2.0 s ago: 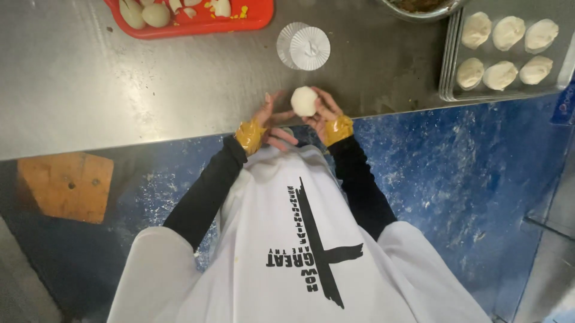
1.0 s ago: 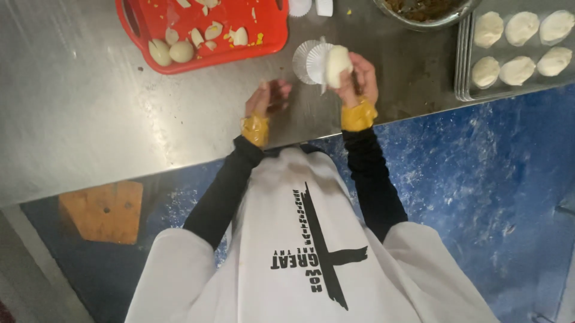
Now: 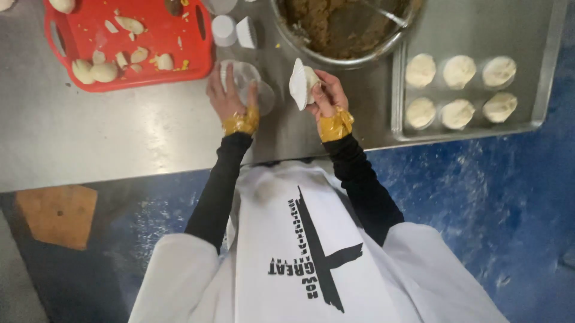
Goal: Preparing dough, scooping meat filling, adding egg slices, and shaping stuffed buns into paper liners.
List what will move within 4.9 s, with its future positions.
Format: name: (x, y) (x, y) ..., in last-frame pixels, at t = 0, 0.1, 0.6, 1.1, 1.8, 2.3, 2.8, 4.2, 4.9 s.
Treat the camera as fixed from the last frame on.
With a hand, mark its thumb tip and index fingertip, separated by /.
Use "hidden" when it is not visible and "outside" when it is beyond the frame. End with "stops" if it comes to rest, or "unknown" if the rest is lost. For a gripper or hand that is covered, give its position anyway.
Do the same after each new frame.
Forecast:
shaped white bun: (310, 84) (310, 82) (279, 95) (272, 114) (570, 83) (526, 83) (537, 87) stops
flattened white paper liner: (298, 84) (298, 84) (272, 99) (264, 118) (570, 80) (534, 78) hidden hidden hidden
cupped white paper liner: (260, 97) (258, 100) (254, 105) (272, 83) (285, 115) (300, 118) (292, 124) (277, 104) (277, 104)
left hand: (256, 88)/(246, 72) (248, 88)/(241, 72) (222, 103)/(242, 89) (279, 100)/(263, 82) (300, 106)/(299, 101) (325, 108)/(322, 103) (306, 123)/(295, 112) (36, 38)/(39, 37) (68, 46)/(63, 49)
right hand: (319, 87)/(317, 73) (315, 87)/(318, 71) (292, 94)/(285, 82) (284, 112)/(281, 97) outside (531, 87)/(549, 77) (510, 72)/(535, 56) (280, 97)/(288, 83) (197, 84)/(199, 64)

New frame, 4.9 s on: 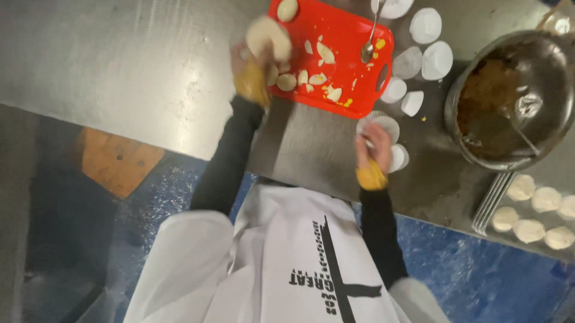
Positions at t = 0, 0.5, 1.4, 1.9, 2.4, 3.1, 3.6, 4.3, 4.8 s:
round piece of bun dough: (269, 39) (341, 169) (418, 245) (428, 254) (416, 244) (407, 249) (418, 271) (407, 263) (438, 273)
left hand: (266, 45)/(252, 39) (346, 179)/(347, 159) (408, 236)/(417, 228) (417, 255)/(418, 243) (410, 266)/(402, 229) (398, 253)/(400, 235) (419, 278)/(420, 252) (410, 276)/(410, 243) (392, 237)/(434, 236)
right hand: (358, 140)/(373, 125) (348, 165)/(346, 159) (415, 296)/(436, 249) (403, 306)/(422, 260) (400, 297)/(417, 247) (396, 317)/(411, 264) (416, 308)/(441, 255) (413, 265)/(426, 259) (452, 272)/(461, 262)

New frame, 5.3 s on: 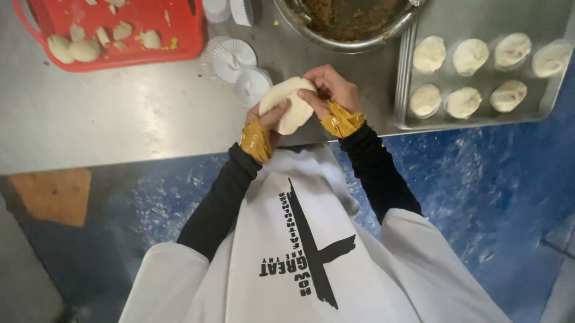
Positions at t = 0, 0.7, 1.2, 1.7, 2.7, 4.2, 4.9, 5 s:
round piece of bun dough: (287, 105) (265, 100) (253, 90) (250, 95) (272, 59) (266, 58) (256, 62) (257, 66)
steel bowl of meat filling: (349, 11) (349, 11) (349, 11) (349, 11) (349, 11) (349, 11) outside outside
left hand: (285, 103)/(292, 95) (249, 94)/(260, 87) (240, 83)/(246, 73) (239, 86)/(245, 76) (260, 50)/(270, 41) (252, 51)/(262, 43) (246, 55)/(253, 46) (244, 57)/(251, 47)

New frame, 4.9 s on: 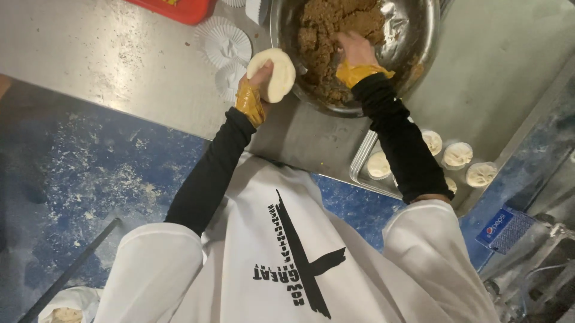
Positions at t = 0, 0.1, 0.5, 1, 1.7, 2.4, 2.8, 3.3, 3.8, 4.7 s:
round piece of bun dough: (271, 74) (270, 79) (269, 82) (270, 84) (315, 58) (319, 60) (301, 76) (228, 102) (113, 109) (91, 79)
metal filling spoon: (340, 49) (340, 53) (328, 79) (316, 90) (354, 67) (347, 64) (360, 63) (342, 91) stops
steel bowl of meat filling: (355, 40) (352, 42) (353, 54) (352, 55) stops
scoop of brown meat filling: hidden hidden hidden hidden (328, 51) (323, 65) (304, 78) (227, 102) (114, 109) (93, 78)
boiled egg slice: hidden hidden hidden hidden outside outside outside outside outside (161, 21)
left hand: (267, 64)/(274, 60) (265, 65)/(272, 60) (263, 71)/(270, 66) (265, 74)/(273, 69) (315, 72)/(316, 47) (312, 50)/(326, 44) (296, 70)/(305, 58) (228, 104)/(229, 82) (111, 109)/(119, 91) (62, 64)/(88, 57)
right hand: (345, 62)/(336, 38) (345, 58)/(338, 40) (335, 77)/(326, 70) (330, 101)/(320, 88) (369, 91)/(360, 69) (377, 104)/(363, 76) (365, 84)/(360, 66) (251, 94)/(250, 85) (191, 50)/(187, 41) (177, 22)/(184, 15)

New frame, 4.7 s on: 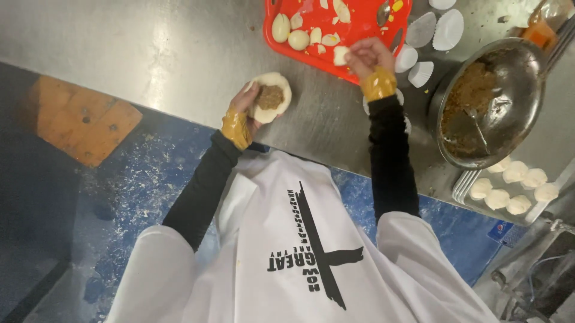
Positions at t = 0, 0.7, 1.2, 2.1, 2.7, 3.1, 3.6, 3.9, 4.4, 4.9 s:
round piece of bun dough: (269, 97) (265, 103) (232, 109) (255, 93) (272, 92) (277, 99) (277, 98) (279, 100) (275, 103) (278, 90)
scoop of brown meat filling: (270, 97) (270, 103) (237, 108) (262, 92) (279, 93) hidden hidden hidden hidden hidden
boiled egg slice: (341, 56) (265, 104) (232, 109) (256, 93) (271, 95) (274, 97) (276, 95) (278, 97) (279, 94) (281, 91)
small boiled egg sliver: (332, 51) (332, 51) (321, 53) (294, 67) (276, 86) (284, 92) (284, 91) hidden hidden hidden
left hand: (255, 84)/(268, 77) (257, 96)/(269, 88) (225, 102)/(234, 94) (249, 86)/(257, 77) (268, 88)/(277, 76) (276, 93)/(282, 80) (279, 94)/(282, 81) (281, 98)/(284, 87) (279, 107)/(286, 91) (274, 90)/(274, 58)
right hand: (346, 55)/(353, 50) (295, 88)/(296, 81) (325, 51)/(330, 47) (294, 70)/(300, 62) (295, 83)/(298, 70) (298, 106)/(303, 88) (299, 108)/(300, 88) (299, 100)/(303, 85) (289, 105)/(291, 89) (294, 101)/(301, 90)

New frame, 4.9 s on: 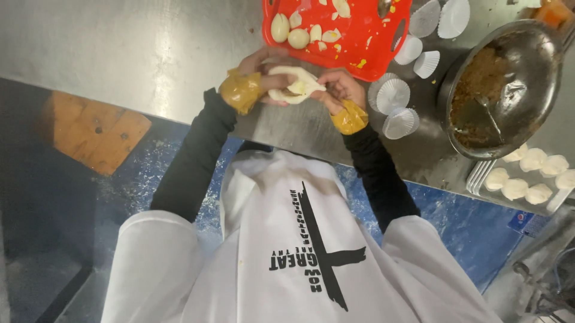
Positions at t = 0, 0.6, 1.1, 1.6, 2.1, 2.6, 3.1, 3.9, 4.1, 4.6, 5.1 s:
round piece of bun dough: (295, 85) (286, 86) (284, 89) (287, 89) (289, 88) (312, 102) (356, 132) (376, 146) (373, 144) (371, 137) (366, 140)
left hand: (290, 87)/(289, 53) (290, 84)/(288, 62) (286, 89)/(291, 70) (281, 84)/(296, 73) (270, 71)/(290, 69) (299, 73)/(324, 86) (359, 94)/(357, 121) (371, 109)/(379, 134) (371, 104)/(379, 133) (381, 110)/(384, 132) (361, 115)/(370, 124)
right hand: (311, 95)/(318, 83) (301, 102)/(309, 93) (301, 99)/(306, 87) (298, 99)/(304, 86) (298, 99)/(308, 91) (316, 116)/(327, 105) (363, 144)/(376, 136) (384, 153)/(395, 147) (380, 153)/(387, 148) (383, 139)/(390, 135) (371, 150)/(381, 132)

